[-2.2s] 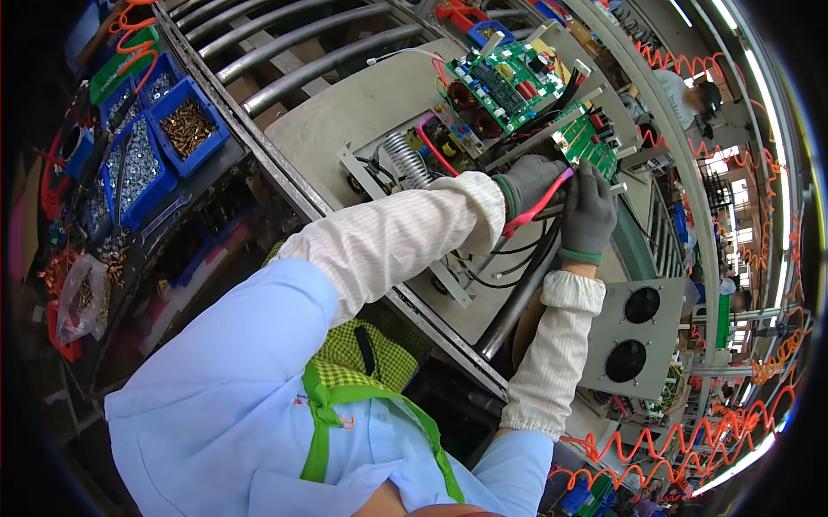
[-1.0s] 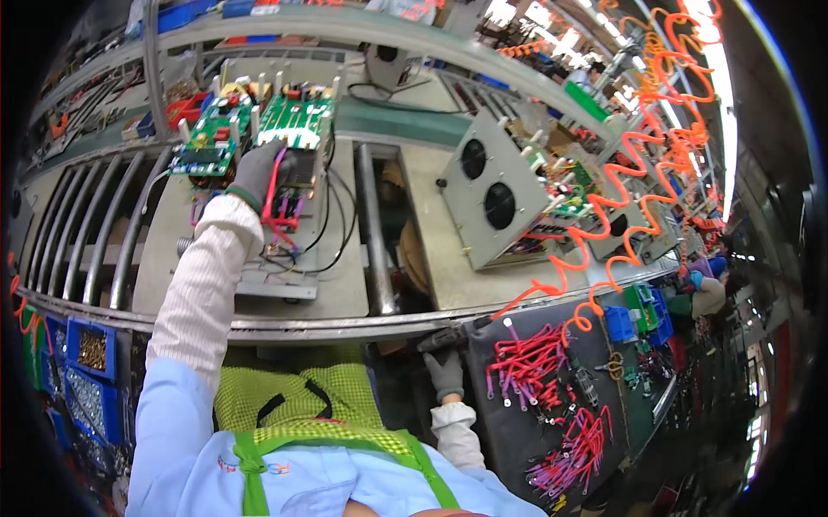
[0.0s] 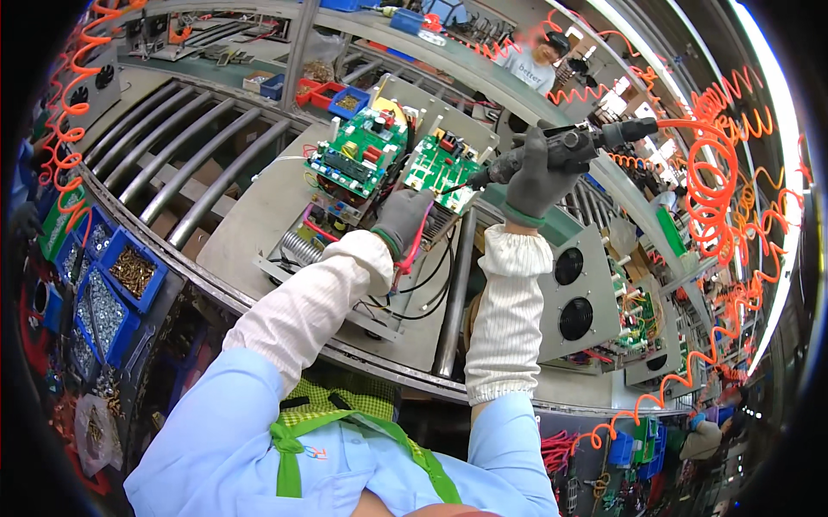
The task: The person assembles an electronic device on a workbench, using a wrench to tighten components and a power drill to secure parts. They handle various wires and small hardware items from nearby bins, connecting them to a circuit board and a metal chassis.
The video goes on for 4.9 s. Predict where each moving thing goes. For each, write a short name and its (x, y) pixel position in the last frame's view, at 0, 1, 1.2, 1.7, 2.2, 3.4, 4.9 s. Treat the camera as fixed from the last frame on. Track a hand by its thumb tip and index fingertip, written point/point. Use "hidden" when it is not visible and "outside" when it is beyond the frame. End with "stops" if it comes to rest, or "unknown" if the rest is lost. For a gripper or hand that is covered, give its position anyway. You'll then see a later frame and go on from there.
black pneumatic screwdriver: (556, 151) (516, 109) (522, 112) (523, 109) (527, 121) (494, 105) (514, 117)
left hand: (432, 189)/(433, 206) (432, 190)/(437, 206) (434, 190)/(438, 206) (435, 189)/(440, 205) (436, 191)/(447, 193) (429, 194)/(432, 194) (437, 212)/(444, 214)
right hand: (540, 129)/(559, 127) (495, 98)/(521, 93) (498, 99)/(525, 96) (497, 99)/(526, 95) (528, 96)/(529, 86) (474, 95)/(484, 92) (564, 89)/(526, 85)

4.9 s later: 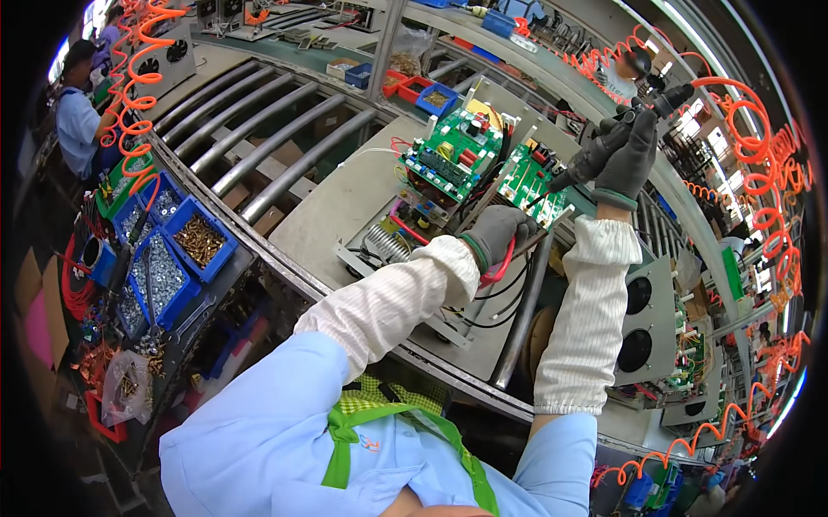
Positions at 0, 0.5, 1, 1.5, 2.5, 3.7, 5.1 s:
left hand: (524, 226)/(531, 228) (522, 229)/(532, 230) (526, 225)/(536, 225) (522, 224)/(527, 223) (520, 209)/(528, 213) (520, 208)/(529, 214) (525, 224)/(529, 224)
right hand: (663, 122)/(625, 111) (596, 121)/(593, 121) (600, 121)/(594, 125) (603, 122)/(600, 125) (605, 123)/(594, 124) (605, 130)/(601, 126) (603, 124)/(592, 128)

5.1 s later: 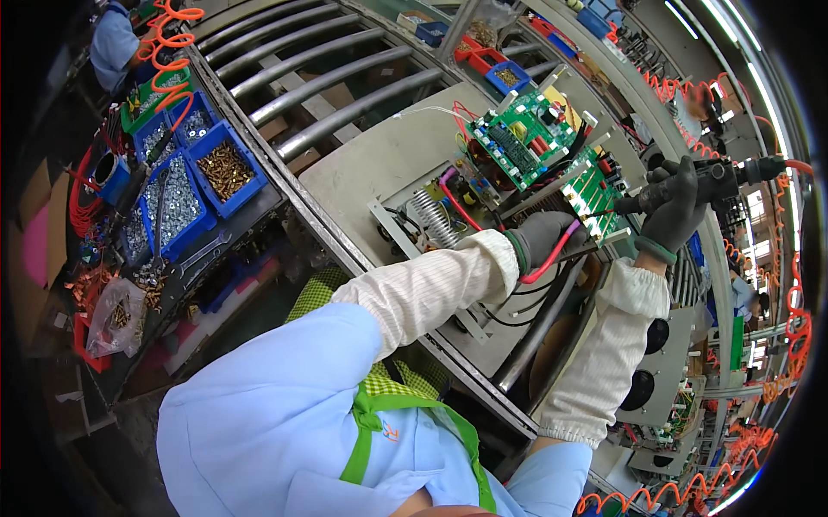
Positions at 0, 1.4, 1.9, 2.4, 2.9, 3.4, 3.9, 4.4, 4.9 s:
black pneumatic screwdriver: (692, 186) (691, 184) (691, 177) (696, 193) (671, 183) (677, 179) (696, 184) (693, 183) (691, 191)
thick red wire with purple ends: (550, 258) (548, 264) (540, 256) (513, 226) (513, 221) (523, 248) (540, 257) (547, 267) (550, 271)
left hand: (575, 232)/(578, 233) (572, 238)/(576, 231) (575, 242)/(573, 227) (547, 199)/(554, 206) (547, 191)/(552, 199) (563, 209)/(568, 217) (567, 232)/(574, 235) (571, 215)/(579, 220) (573, 218)/(580, 222)
right hand: (688, 164)/(674, 161) (685, 160)/(677, 158) (685, 161)/(676, 157) (717, 188)/(709, 173) (695, 138)/(700, 143) (675, 159)/(670, 165) (734, 188)/(694, 158) (751, 201)/(708, 151) (739, 187)/(709, 161)

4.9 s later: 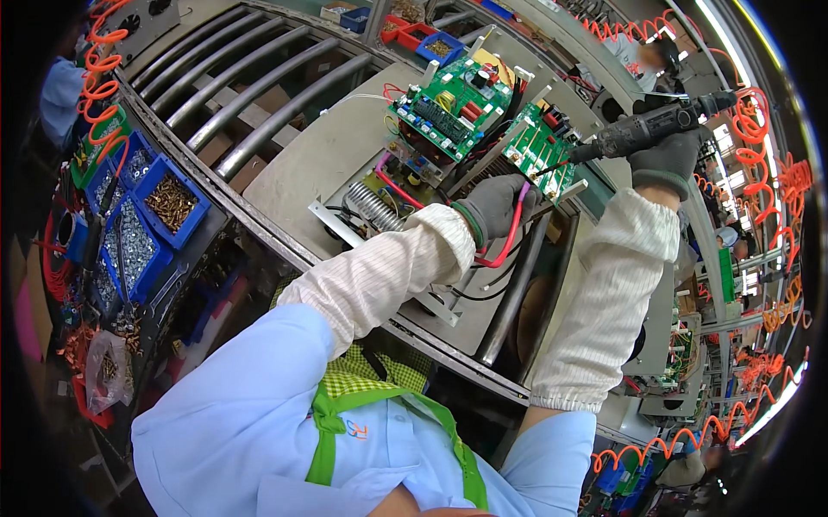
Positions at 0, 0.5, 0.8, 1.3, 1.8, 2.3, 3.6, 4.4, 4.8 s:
black pneumatic screwdriver: (647, 129) (642, 117) (648, 122) (640, 112) (641, 114) (642, 120) (652, 127) (510, 399) (508, 406)
thick red wire with purple ends: (510, 238) (508, 237) (514, 231) (509, 235) (509, 235) (526, 229) (518, 229) (515, 249) (515, 249)
left hand: (523, 178)/(532, 182) (527, 183)/(534, 186) (520, 178)/(533, 180) (529, 218)/(543, 203) (493, 266)/(495, 264) (523, 257)/(514, 271) (501, 268)/(509, 243) (410, 266)/(419, 254) (388, 249)/(395, 237)
right hand: (699, 117)/(661, 96) (637, 89)/(630, 83) (641, 92)/(632, 86) (633, 84)/(624, 83) (633, 89)/(622, 86) (637, 89)/(627, 87) (653, 92)/(646, 96) (503, 391)/(511, 384) (498, 397)/(491, 400)

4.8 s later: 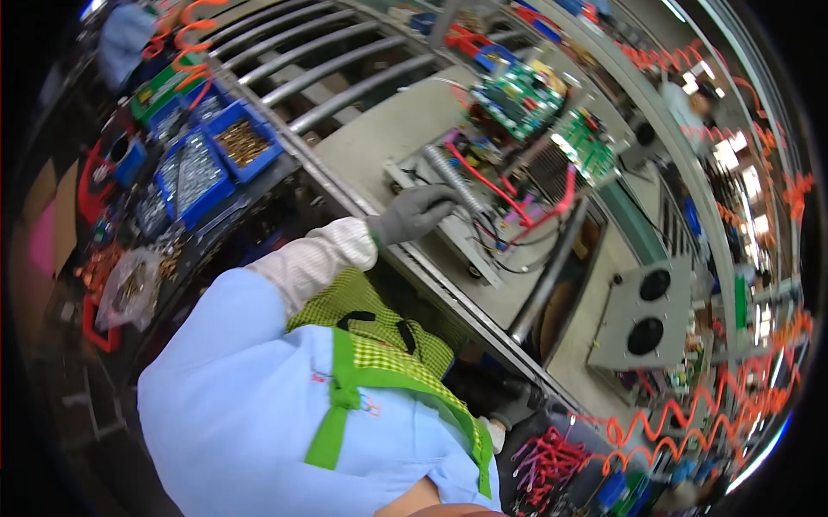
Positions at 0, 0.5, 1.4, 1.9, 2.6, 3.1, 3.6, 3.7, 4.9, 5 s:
silver pneumatic screwdriver: hidden hidden (568, 508) (559, 505) outside (764, 306) (561, 36) (555, 35) (540, 29) (546, 33)
small steel wrench: hidden hidden hidden hidden (382, 102) (409, 136) (437, 164) (440, 168) (447, 169) (447, 171)
left hand: (450, 210)/(457, 202) (243, 179)/(241, 174) (225, 209)/(223, 195) (224, 194)/(218, 183) (375, 114)/(381, 112) (427, 129)/(433, 133) (458, 155)/(467, 155) (451, 165)/(463, 161) (461, 161)/(469, 156) (461, 164)/(469, 159)
right hand: (519, 386)/(512, 388) (485, 378)/(487, 375) (572, 464)/(582, 472) (557, 506)/(565, 507) outside (792, 313)/(794, 256) (581, 26)/(590, 19) (573, 27)/(583, 22) (552, 20)/(548, 27) (559, 26)/(553, 30)

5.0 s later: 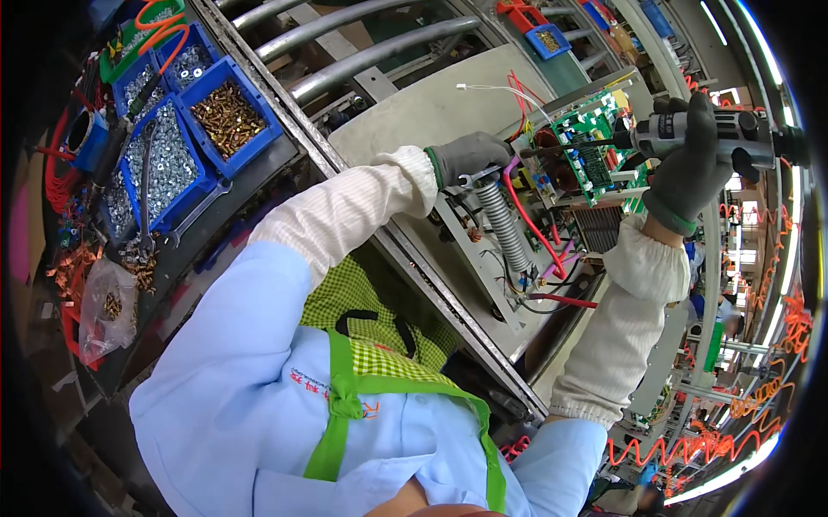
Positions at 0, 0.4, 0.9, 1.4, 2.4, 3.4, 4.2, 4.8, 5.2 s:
silver pneumatic screwdriver: (705, 136) (698, 139) (693, 139) (765, 176) hidden (733, 308) (725, 251) (718, 246) (716, 249)
small steel wrench: (479, 176) (486, 178) (486, 185) (476, 187) hidden (457, 173) (503, 201) stops
left hand: (498, 173)/(507, 168) (502, 180)/(512, 176) (502, 178)/(513, 180) (492, 191)/(499, 188) unknown
right hand: (699, 102)/(683, 94) (695, 104)/(680, 97) (692, 107)/(685, 102) (732, 125)/(737, 121) (753, 337)/(772, 319) (711, 256)/(735, 254) (713, 215)/(727, 206) (726, 229)/(723, 215) (727, 231)/(725, 219)

